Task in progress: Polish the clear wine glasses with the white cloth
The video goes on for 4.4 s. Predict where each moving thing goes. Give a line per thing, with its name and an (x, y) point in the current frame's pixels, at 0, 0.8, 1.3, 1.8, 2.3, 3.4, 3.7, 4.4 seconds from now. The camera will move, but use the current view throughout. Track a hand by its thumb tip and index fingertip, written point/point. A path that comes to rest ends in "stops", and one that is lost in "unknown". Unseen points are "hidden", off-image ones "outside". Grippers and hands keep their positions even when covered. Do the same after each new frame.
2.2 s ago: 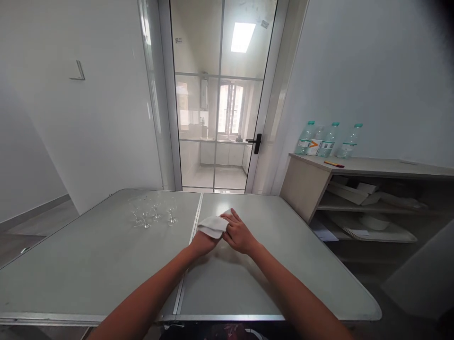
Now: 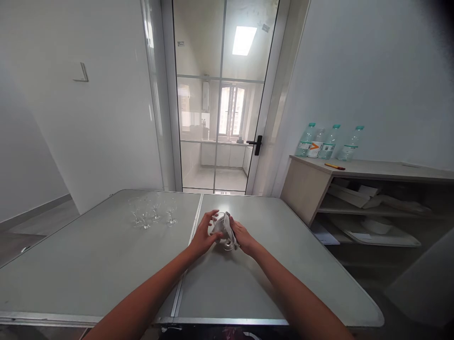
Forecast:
white cloth: (224, 229) (222, 239) (221, 235) (225, 234) (220, 236) (230, 236) (233, 237) (236, 240)
clear wine glass: (221, 230) (217, 226) (216, 225) (219, 230) (214, 223) (219, 227) (217, 226) (221, 229)
left hand: (221, 232)/(217, 213) (216, 222)/(216, 216) (219, 225)/(218, 218) (221, 229)/(221, 218) (214, 221)/(212, 208) (222, 234)/(221, 215) (220, 230)/(217, 212) (223, 239)/(226, 220)
right hand: (229, 217)/(221, 226) (220, 232)/(217, 236) (218, 235)/(217, 228) (224, 227)/(218, 226) (217, 232)/(218, 233) (228, 225)/(226, 219) (227, 225)/(228, 225) (230, 229)/(230, 223)

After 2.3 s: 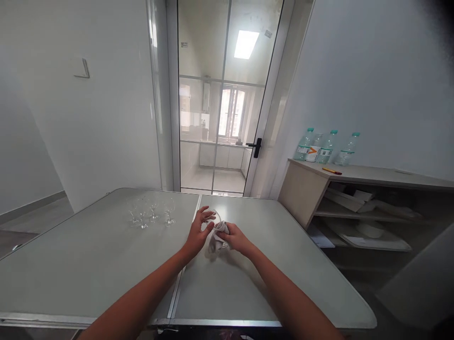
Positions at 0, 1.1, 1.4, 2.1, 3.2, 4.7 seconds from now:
white cloth: (219, 237) (228, 237) (232, 238) (234, 241) (230, 243) (225, 231)
clear wine glass: (213, 223) (216, 227) (216, 226) (219, 230) (218, 226) (215, 224)
left hand: (214, 222)/(211, 209) (221, 234)/(220, 216) (219, 231)/(217, 212) (222, 239)/(225, 221) (221, 234)/(221, 215) (219, 227)/(214, 210)
right hand: (216, 233)/(217, 233) (227, 225)/(225, 220) (226, 226)/(226, 225) (228, 230)/(228, 224) (224, 230)/(226, 230) (222, 233)/(218, 230)

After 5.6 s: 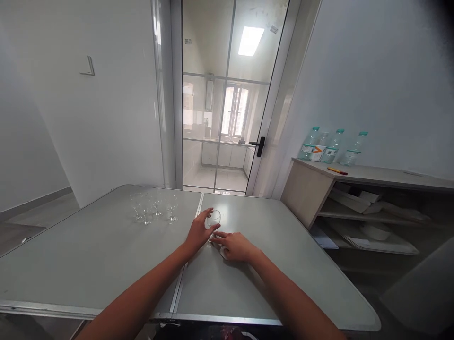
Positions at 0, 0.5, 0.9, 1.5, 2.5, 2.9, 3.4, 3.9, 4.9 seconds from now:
white cloth: (223, 252) (233, 237) (242, 235) (240, 240) (223, 246) (226, 245) (229, 220) (232, 219) hidden
clear wine glass: (213, 224) (234, 214) (248, 213) (253, 212) stops
clear wine glass: (172, 209) (172, 209) (172, 209) (181, 202) (226, 218) (219, 215) (217, 220) (220, 221) (224, 223)
left hand: (218, 224)/(215, 209) (204, 212)/(196, 202) (189, 209)/(173, 198) (187, 208)/(185, 208) (218, 221)/(215, 210) (214, 216)/(214, 211) (216, 224)/(214, 215) (219, 229)/(217, 218) (219, 230)/(217, 220)
right hand: (227, 251)/(209, 240) (237, 239)/(232, 229) (246, 237)/(245, 232) (245, 234)/(243, 234) (220, 229)/(219, 236) (220, 234)/(216, 231) (234, 219)/(234, 217) (232, 223)/(228, 216) unknown

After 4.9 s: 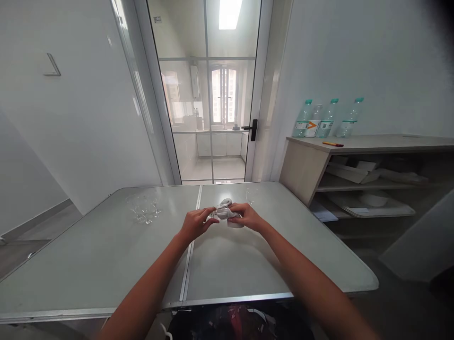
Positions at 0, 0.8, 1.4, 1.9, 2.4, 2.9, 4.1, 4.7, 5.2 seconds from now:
white cloth: hidden (232, 220) (230, 227) (228, 216) (227, 217) (226, 218) (228, 210) (235, 222) (233, 220)
clear wine glass: (219, 213) (221, 217) (222, 225) (219, 217) (223, 225) (217, 221) (222, 215) (226, 223) (226, 222)
left hand: (218, 220)/(215, 211) (218, 222)/(218, 215) (223, 226)/(220, 221) (218, 222)/(218, 212) (223, 229)/(220, 233) (217, 217)/(212, 227) (223, 223)/(220, 218) (226, 233)/(216, 218) (225, 227)/(220, 221)

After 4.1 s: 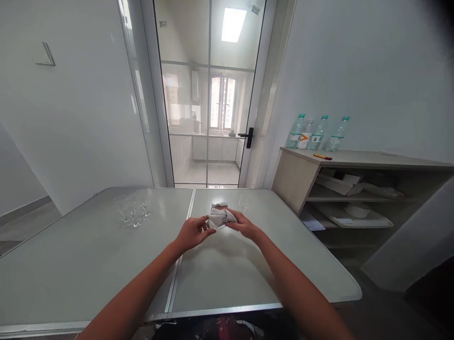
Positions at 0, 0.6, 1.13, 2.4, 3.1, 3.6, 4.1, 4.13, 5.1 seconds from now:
white cloth: (221, 215) (227, 227) (225, 225) hidden (214, 222) (224, 213) (231, 215) (228, 216) (223, 216)
clear wine glass: (215, 220) (218, 228) (219, 227) (223, 239) (212, 224) (216, 219) (220, 224) (220, 225) (217, 219)
left hand: (216, 228)/(213, 223) (218, 239)/(209, 223) (217, 232)/(212, 226) (220, 242)/(214, 243) (214, 223)/(206, 234) (215, 220)/(213, 235) (219, 231)/(209, 237) (219, 232)/(208, 237) (214, 229)/(206, 236)
right hand: (227, 220)/(218, 212) (225, 232)/(217, 222) (232, 227)/(233, 227) unknown

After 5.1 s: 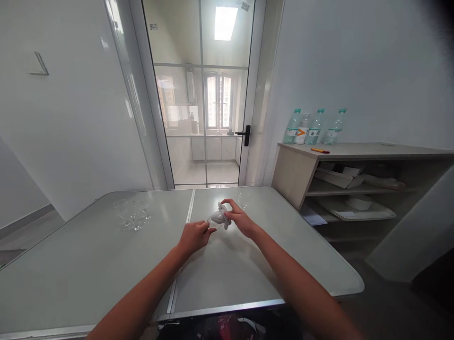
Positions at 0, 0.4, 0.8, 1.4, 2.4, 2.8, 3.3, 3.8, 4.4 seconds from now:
white cloth: (222, 216) (225, 225) (225, 203) (215, 219) (216, 223) (214, 210) (218, 216) (222, 218) (213, 221)
clear wine glass: (216, 219) (221, 228) (214, 216) (217, 223) (215, 226) (208, 213) (216, 222) (218, 218) (209, 220)
left hand: (213, 229)/(205, 237) (219, 225)/(211, 238) (214, 222)/(204, 233) (217, 230)/(205, 237) (220, 233)/(211, 241) (205, 212)/(207, 223) (218, 229)/(211, 238) (214, 219)/(214, 229) (211, 218)/(205, 209)
right hand: (224, 214)/(221, 207) (225, 218)/(215, 211) (228, 206)/(230, 197) (224, 207)/(217, 217) (218, 217)/(223, 225) (219, 213)/(213, 206) (215, 222)/(212, 222) (226, 207)/(220, 214) (216, 217)/(210, 217)

